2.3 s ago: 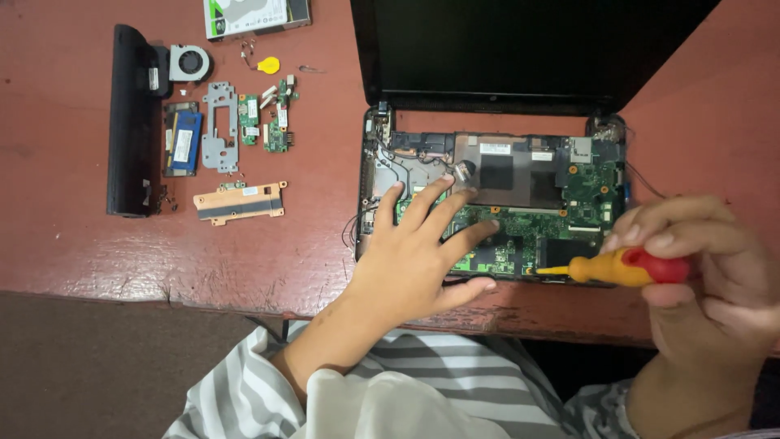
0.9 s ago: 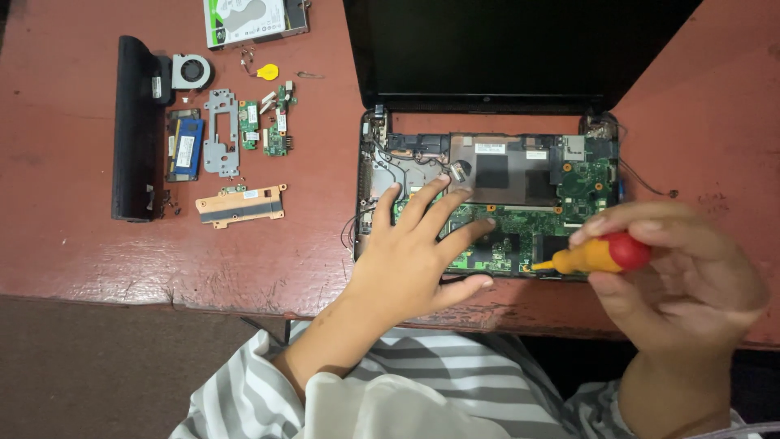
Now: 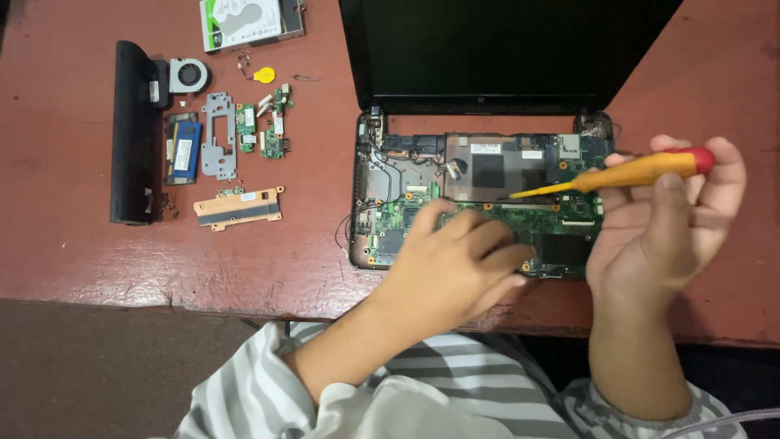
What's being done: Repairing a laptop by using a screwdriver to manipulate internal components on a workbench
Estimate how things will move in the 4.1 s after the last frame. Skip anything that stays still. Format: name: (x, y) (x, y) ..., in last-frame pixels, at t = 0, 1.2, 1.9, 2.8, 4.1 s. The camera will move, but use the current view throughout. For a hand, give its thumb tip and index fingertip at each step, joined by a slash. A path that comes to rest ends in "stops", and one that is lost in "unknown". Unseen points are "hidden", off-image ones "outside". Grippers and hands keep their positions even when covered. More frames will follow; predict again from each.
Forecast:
yellow screwdriver with red cap: (622, 174) (617, 180) (617, 181) (654, 184) (714, 178)
left hand: (516, 269)/(522, 250) (283, 202)/(275, 187) (161, 207)/(163, 207) (450, 251)/(409, 191) (450, 251)/(407, 193)
right hand: (671, 174)/(716, 147) (672, 176)/(700, 154) (668, 180)/(672, 162) (716, 186)/(740, 172) outside/(775, 169)

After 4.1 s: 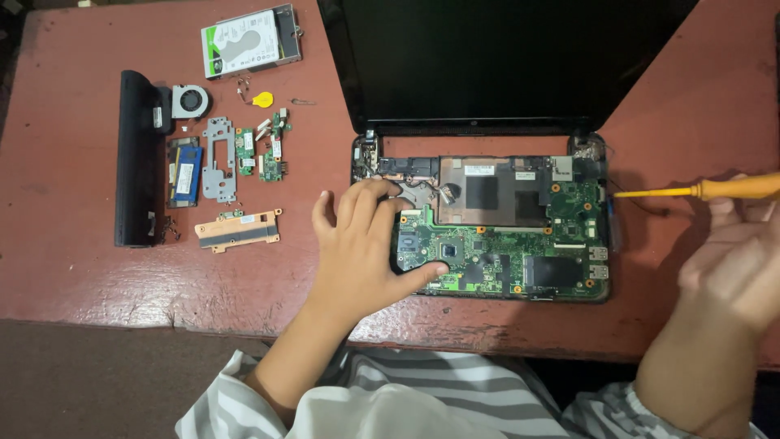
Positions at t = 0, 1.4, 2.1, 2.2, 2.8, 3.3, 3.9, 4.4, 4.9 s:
yellow screwdriver with red cap: (713, 189) (634, 194) (652, 204) (650, 204) (659, 177) (677, 177) (648, 132) (609, 135) (624, 120)
left hand: (446, 267)/(404, 209) (425, 212)/(399, 205) (394, 311)/(375, 223) (395, 305)/(372, 218) (394, 307)/(368, 213) (388, 303)/(364, 214) (402, 306)/(380, 223) stops
right hand: outside/(775, 180) (607, 244)/(612, 231) (637, 243)/(640, 216) (645, 247)/(646, 213) (666, 204)/(677, 186) (676, 202)/(688, 188) (700, 101)/(701, 83) (651, 112)/(652, 96) (665, 93)/(674, 73)

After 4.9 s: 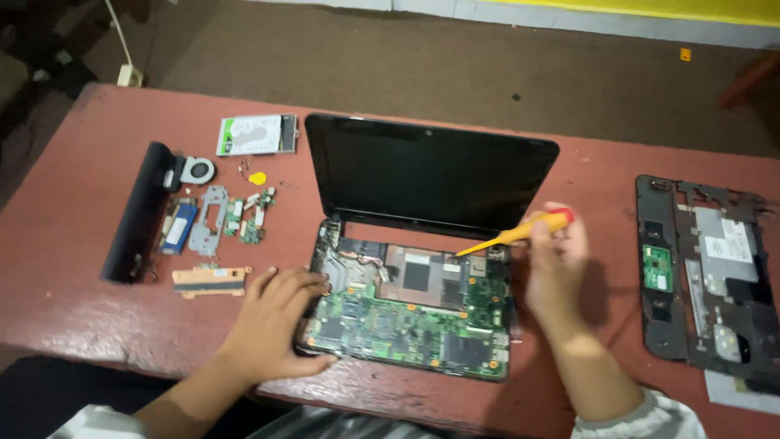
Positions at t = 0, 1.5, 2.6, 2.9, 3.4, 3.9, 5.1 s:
yellow screwdriver with red cap: (518, 233) (385, 306) (392, 305) (376, 304) (370, 306) (340, 326) (358, 309)
left hand: (332, 360)/(327, 288) (337, 361)/(333, 296) (365, 339)/(347, 270) stops
right hand: (543, 219)/(551, 206) (407, 321)/(422, 275) (409, 323)/(417, 281) (393, 324)/(400, 286) (388, 326)/(397, 287) (352, 354)/(355, 319) (381, 311)/(365, 292)

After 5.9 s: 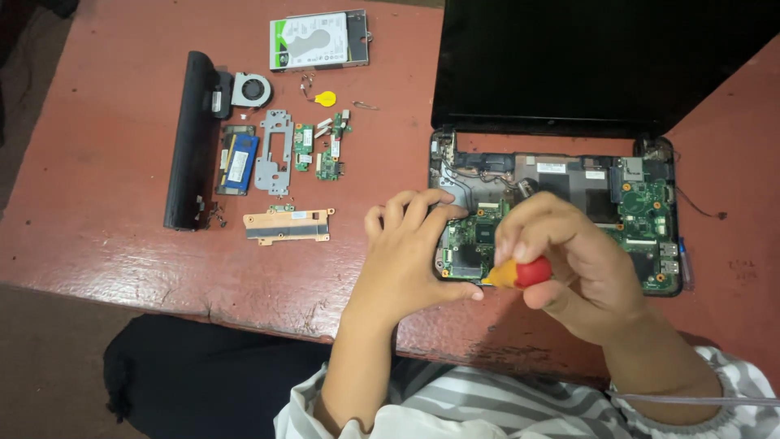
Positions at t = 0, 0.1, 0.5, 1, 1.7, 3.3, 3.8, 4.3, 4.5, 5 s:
yellow screwdriver with red cap: (514, 273) (512, 275) (528, 264) (515, 254) (531, 250) (480, 257) (478, 257) (513, 280) (520, 288) (543, 272)
left hand: (488, 302)/(465, 216) (488, 302)/(465, 216) (487, 302)/(466, 217) (488, 304)/(465, 217) (490, 302)/(467, 218) (523, 285)/(476, 264) (510, 284)/(470, 259) (538, 308)/(499, 274) (539, 315)/(500, 283) (436, 296)/(440, 262)
right hand: (534, 291)/(522, 262) (537, 287)/(510, 263) (563, 272)/(518, 262) (533, 268)/(518, 235) (543, 260)/(542, 242) unknown

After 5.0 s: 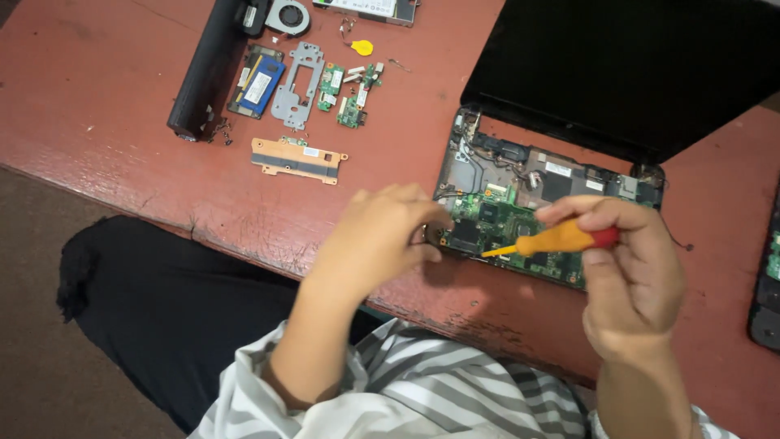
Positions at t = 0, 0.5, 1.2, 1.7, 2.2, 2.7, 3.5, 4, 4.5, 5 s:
yellow screwdriver with red cap: (551, 241) (536, 235) (549, 249) (542, 247) (579, 246) (608, 247) (649, 253) (626, 237) (591, 232) (593, 232)
left hand: (431, 257)/(443, 226) (452, 265)/(459, 234) (453, 268)/(467, 227) (454, 268)/(467, 229) (461, 270)/(471, 232) (477, 245)/(471, 241) (372, 157)/(377, 150) (423, 197)/(429, 191) (462, 265)/(457, 258) (472, 269)/(467, 264)
right hand: (582, 243)/(580, 228) (541, 246)/(561, 214) (572, 259)/(607, 236) (582, 263)/(580, 250) (604, 260)/(644, 254) (666, 265)/(693, 254) (706, 257)/(733, 261) (690, 226)/(705, 210) (646, 216)/(655, 209) (643, 216)/(654, 209)

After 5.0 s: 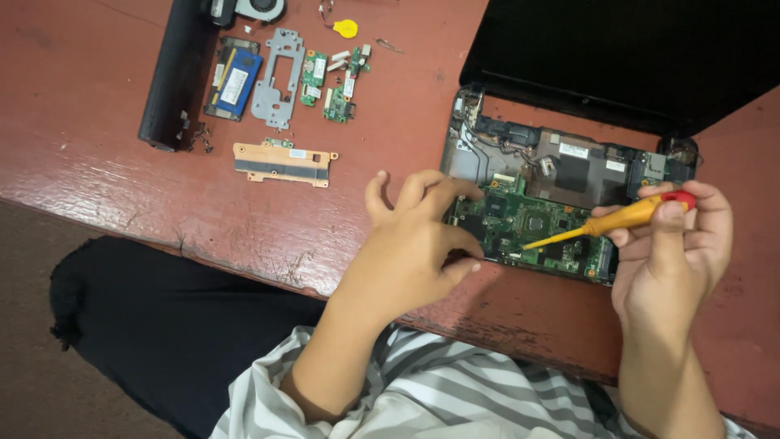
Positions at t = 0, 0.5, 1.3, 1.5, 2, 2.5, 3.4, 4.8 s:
yellow screwdriver with red cap: (613, 221) (611, 222) (610, 221) (611, 221) (611, 221) (615, 221) (636, 217) (743, 300)
small dark metal bracket: hidden hidden hidden hidden hidden (384, 130) hidden (367, 138)
left hand: (479, 272)/(473, 265) (477, 271)/(472, 265) (487, 272)/(478, 273) (489, 269)/(479, 270) (490, 289)/(493, 285) (381, 144)/(379, 122) (443, 195)/(452, 165) (503, 252)/(506, 204)
right hand: (671, 202)/(684, 192) (670, 203)/(680, 190) (668, 200)/(681, 192) (670, 201)/(681, 192) (673, 201)/(684, 192) (675, 205)/(687, 194) (701, 206)/(715, 196) outside

